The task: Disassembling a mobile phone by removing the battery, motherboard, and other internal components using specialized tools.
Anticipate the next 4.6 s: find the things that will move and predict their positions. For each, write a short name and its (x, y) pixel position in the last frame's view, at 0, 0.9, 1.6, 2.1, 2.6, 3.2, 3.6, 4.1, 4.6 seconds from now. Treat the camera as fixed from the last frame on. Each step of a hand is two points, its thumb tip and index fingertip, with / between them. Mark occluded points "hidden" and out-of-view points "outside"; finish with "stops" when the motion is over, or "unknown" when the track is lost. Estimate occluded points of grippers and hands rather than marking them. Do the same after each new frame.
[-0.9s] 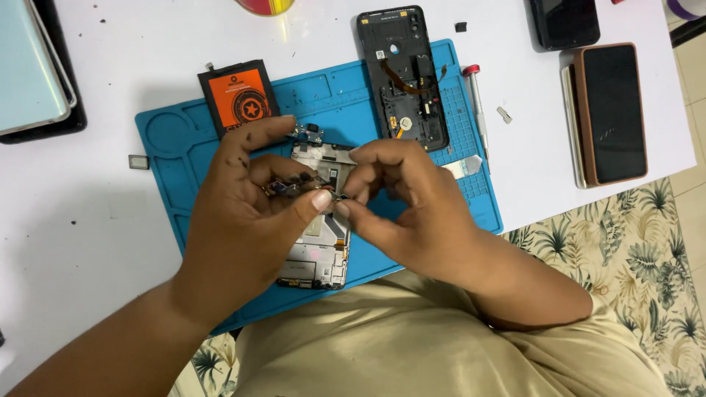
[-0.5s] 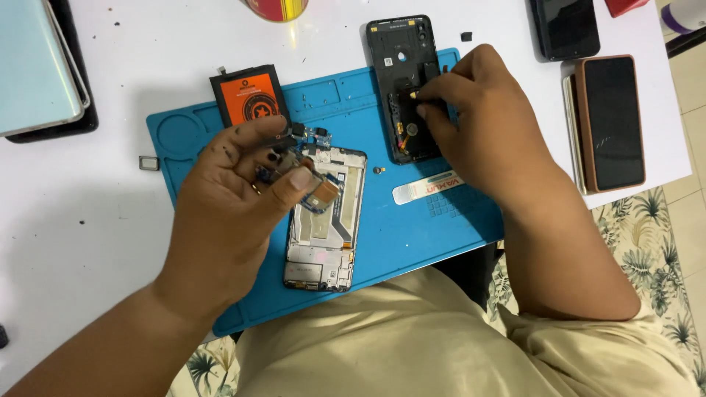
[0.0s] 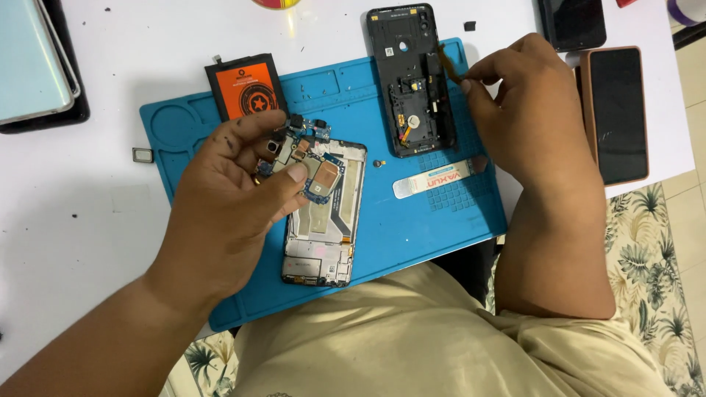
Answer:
phone motherboard: (306, 171) (307, 169) (309, 170) (315, 167) (335, 171) (443, 91) (508, 69) (503, 72) (496, 69)
phone chassis with screen: (324, 216) (324, 216) (324, 216) (324, 216) (324, 216) (324, 216) (327, 252) (351, 244) (333, 187)
round fingerprint sensor with short flex cable: (411, 125) (418, 118) (404, 174) (448, 120) (426, 125) stops
left hand: (300, 171)/(283, 120) (297, 179)/(288, 120) (308, 171)/(310, 150) (309, 177)/(307, 147) (333, 187)/(314, 135) (277, 234)/(350, 227) (314, 209)/(355, 229) (328, 201)/(341, 242) (365, 226)/(339, 159)
right hand: (471, 81)/(469, 76) (436, 120)/(442, 114) (401, 182)/(414, 169) (451, 113)/(449, 96) (365, 183)/(362, 153) (477, 103)/(484, 90) (533, 88)/(540, 80) (530, 92)/(536, 81) (522, 94)/(529, 80)

